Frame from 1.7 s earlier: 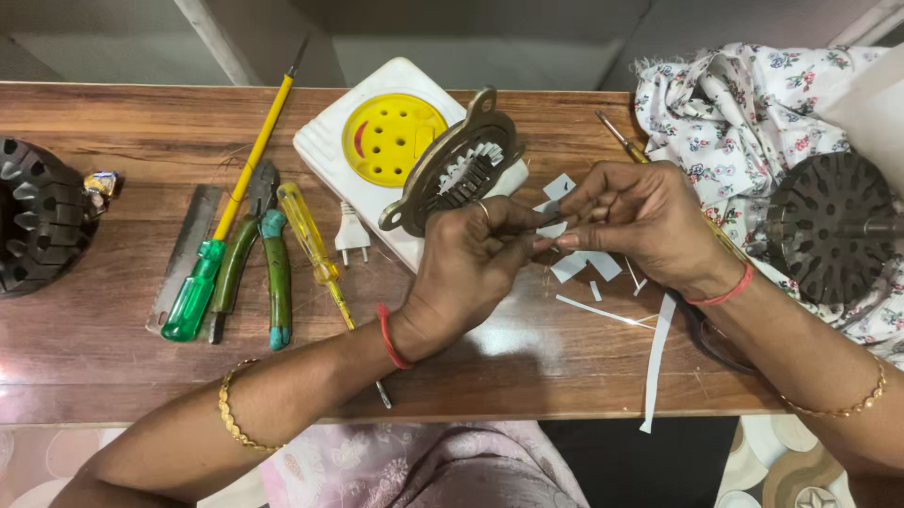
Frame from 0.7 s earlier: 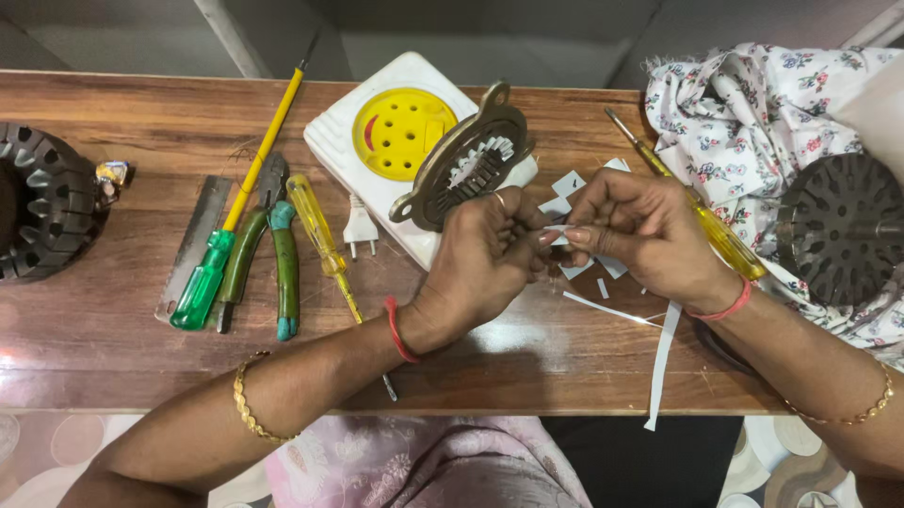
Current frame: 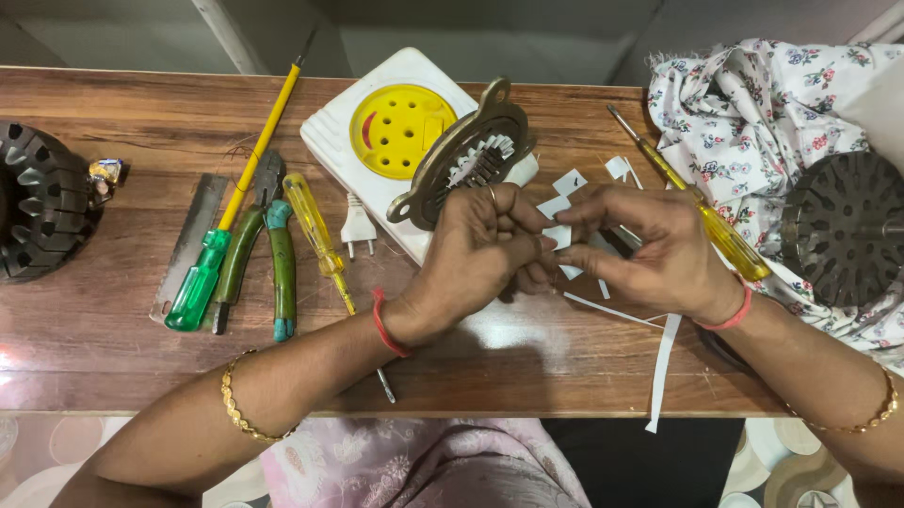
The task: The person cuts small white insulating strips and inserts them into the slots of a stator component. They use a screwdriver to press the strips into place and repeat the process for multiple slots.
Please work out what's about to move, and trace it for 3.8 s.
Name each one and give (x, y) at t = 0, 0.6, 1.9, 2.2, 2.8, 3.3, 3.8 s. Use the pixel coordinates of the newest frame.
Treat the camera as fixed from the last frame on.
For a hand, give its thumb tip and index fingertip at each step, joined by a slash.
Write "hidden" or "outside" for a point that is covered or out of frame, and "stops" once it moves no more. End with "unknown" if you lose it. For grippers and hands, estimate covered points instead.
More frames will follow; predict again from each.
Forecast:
small white insulating strip: (557, 237) (556, 251) (558, 237) (559, 232) (549, 173) (516, 171) (508, 166)
left hand: (542, 241)/(545, 236) (539, 241)/(543, 239) (533, 241)/(539, 238) (532, 240)/(540, 235) (514, 211)/(543, 163) (448, 76)/(490, 95) (459, 84)/(488, 139)
right hand: (570, 258)/(567, 221) (573, 271)/(577, 250) (568, 252)/(575, 238) (562, 253)/(568, 237) (580, 181)/(582, 185) (535, 182)/(532, 176) (544, 184)/(528, 172)

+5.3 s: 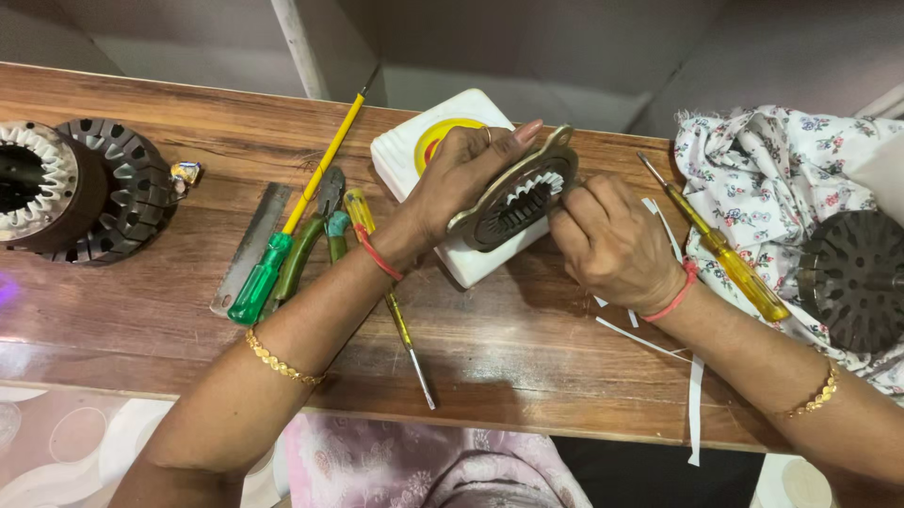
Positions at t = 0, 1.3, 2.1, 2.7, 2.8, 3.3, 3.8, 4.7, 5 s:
yellow tester screwdriver: (713, 238) (713, 238) (713, 238) (713, 238) (713, 238) (713, 238) (713, 238) (631, 262) (631, 263)
left hand: (521, 135)/(531, 172) (528, 135)/(528, 181) (526, 137)/(526, 181) (523, 142)/(530, 167) (524, 141)/(537, 150) (524, 143)/(540, 158) (526, 141)/(542, 168) (534, 142)/(542, 182) (534, 143)/(545, 182)
right hand: (566, 218)/(560, 207) (571, 209)/(561, 205) (566, 197)/(586, 168) (558, 207)/(556, 170) (560, 209)/(559, 174) (555, 211)/(557, 175) (631, 198)/(646, 164) (656, 315)/(630, 271) (658, 318)/(629, 264)

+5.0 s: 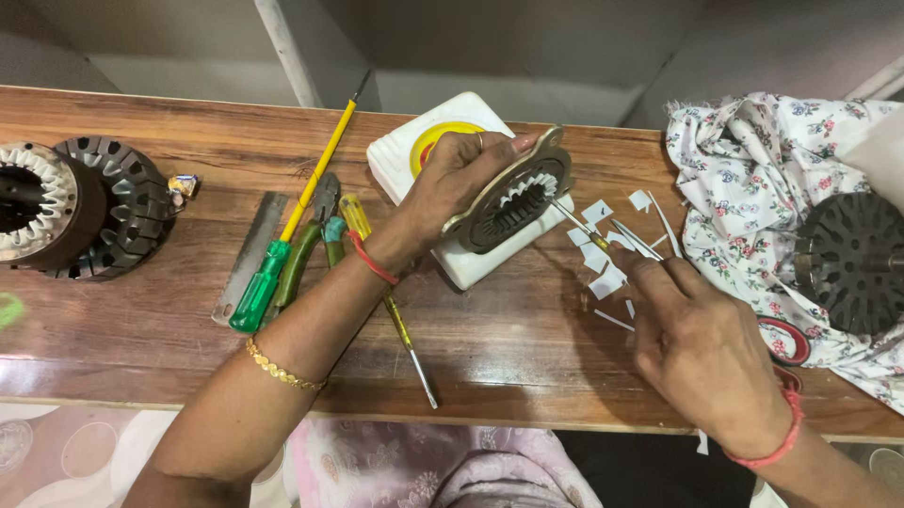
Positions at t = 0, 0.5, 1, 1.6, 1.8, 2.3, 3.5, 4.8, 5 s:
dark metal stator with mounting lugs: (513, 195) (517, 193) (522, 199) (526, 188) (524, 188) (523, 193) (526, 190) stops
yellow tester screwdriver: (616, 254) (629, 255) (621, 248) (633, 245) (620, 236) (619, 224) (619, 228) (643, 215) (623, 223)
left hand: (523, 144)/(535, 181) (518, 142)/(529, 179) (524, 161)/(531, 186) (541, 197)/(580, 138) (528, 202)/(574, 140) (507, 204)/(563, 159) (525, 198)/(561, 160) (521, 205)/(563, 157) (524, 199)/(571, 161)
right hand: (650, 308)/(619, 256) (635, 305)/(606, 226) (632, 289)/(609, 227) (625, 275)/(588, 219) (612, 270)/(582, 217) (624, 269)/(580, 210) (616, 280)/(574, 217) (623, 246)/(592, 200) (654, 281)/(610, 205)

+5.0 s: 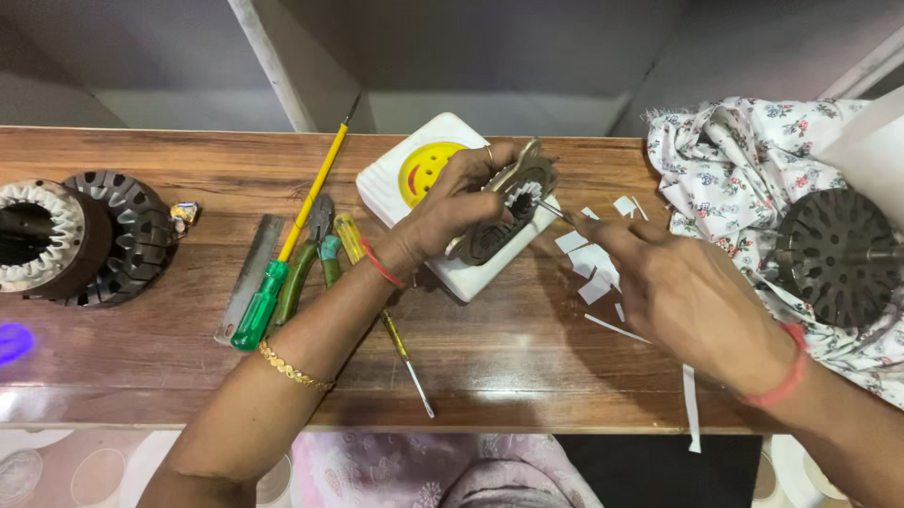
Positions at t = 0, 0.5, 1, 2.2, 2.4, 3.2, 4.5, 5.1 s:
yellow tester screwdriver: (593, 230) (660, 220) (586, 193) stops
small white insulating strip: hidden hidden (582, 227) (563, 269) (563, 261) (577, 268) (583, 285) (578, 278)
left hand: (500, 209)/(547, 169) (483, 128)/(539, 142) (469, 118)/(503, 100) (557, 271)/(559, 270) (559, 262)/(560, 262) (572, 274)/(571, 281) (552, 283)/(567, 270) (561, 277)/(560, 268)
right hand: (633, 284)/(586, 211) (661, 230)/(662, 209) (591, 232)/(585, 217) (581, 278)/(582, 266) (580, 267)/(571, 256) (586, 271)/(586, 268) (596, 296)/(594, 287) (602, 299)/(593, 283)

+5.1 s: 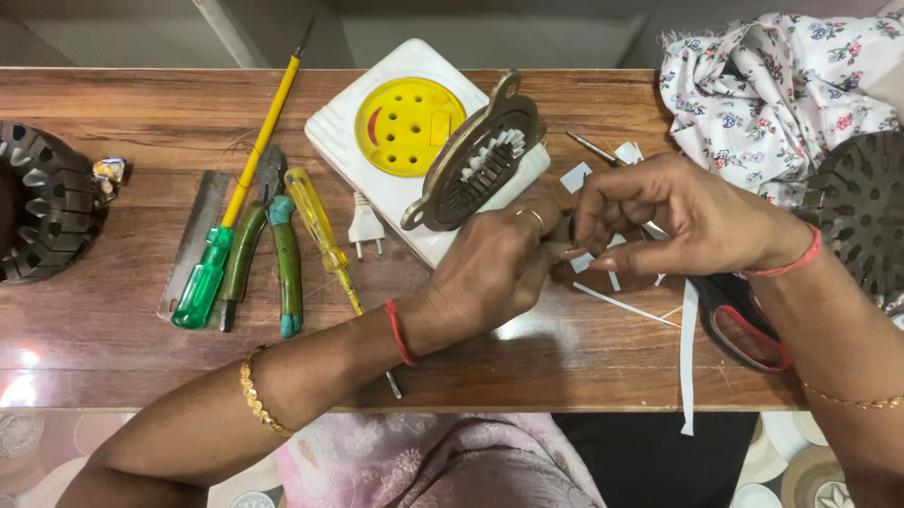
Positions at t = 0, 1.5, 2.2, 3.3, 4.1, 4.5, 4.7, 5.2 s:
red and black scissors: (722, 302) (722, 302) (722, 302) (687, 267) (743, 288) (731, 270) (727, 272) (725, 276)
small white insulating strip: (576, 248) (563, 235) (560, 250) (541, 256) stops
left hand: (557, 247)/(556, 236) (555, 235)/(562, 234) (557, 231)/(558, 233) (532, 337)/(534, 309) (548, 335)/(545, 287) (545, 338)/(540, 300) (544, 331)/(541, 290) (545, 338)/(540, 301)
right hand: (602, 271)/(594, 253) (577, 250)/(588, 247) (575, 253)/(579, 249) (651, 227)/(647, 201) (624, 281)/(592, 254) (629, 281)/(592, 256) (622, 285)/(597, 267) (615, 288)/(594, 269)

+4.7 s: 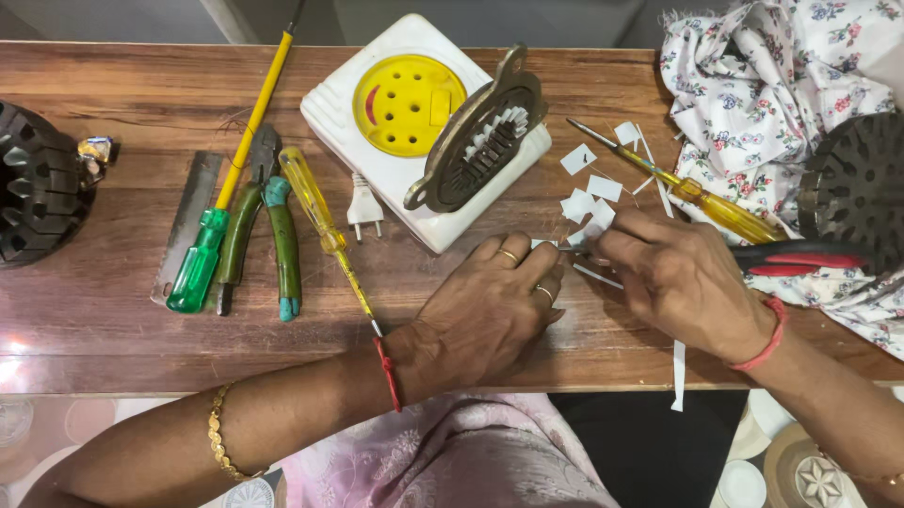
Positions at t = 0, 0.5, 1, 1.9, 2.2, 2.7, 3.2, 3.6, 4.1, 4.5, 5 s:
red and black scissors: (746, 257) (744, 261) (743, 257) (741, 265) (734, 259) (736, 262) (729, 262) (728, 265) (744, 255) (739, 267) (734, 263)
small white insulating strip: (544, 244) (546, 244) (545, 246) (548, 244) (545, 246) (545, 243) (543, 241) (544, 240) (553, 234) (558, 255) (560, 253)
left hand: (552, 317)/(549, 276) (553, 323)/(548, 287) (556, 330)/(550, 274) (558, 330)/(546, 285) (559, 336)/(544, 290) (561, 335)/(556, 259) (559, 333)/(535, 283) (555, 337)/(538, 289) (561, 318)/(559, 242) (552, 316)/(572, 182) (547, 323)/(556, 186)
right hand: (630, 271)/(606, 252) (624, 273)/(603, 254) (625, 270)/(606, 252) (614, 257)/(599, 240) (620, 268)/(601, 248) (611, 262)/(599, 249) (613, 264)/(600, 255) (606, 267)/(598, 251) (623, 269)/(610, 245) (622, 276)/(603, 257) (601, 275)/(606, 265)

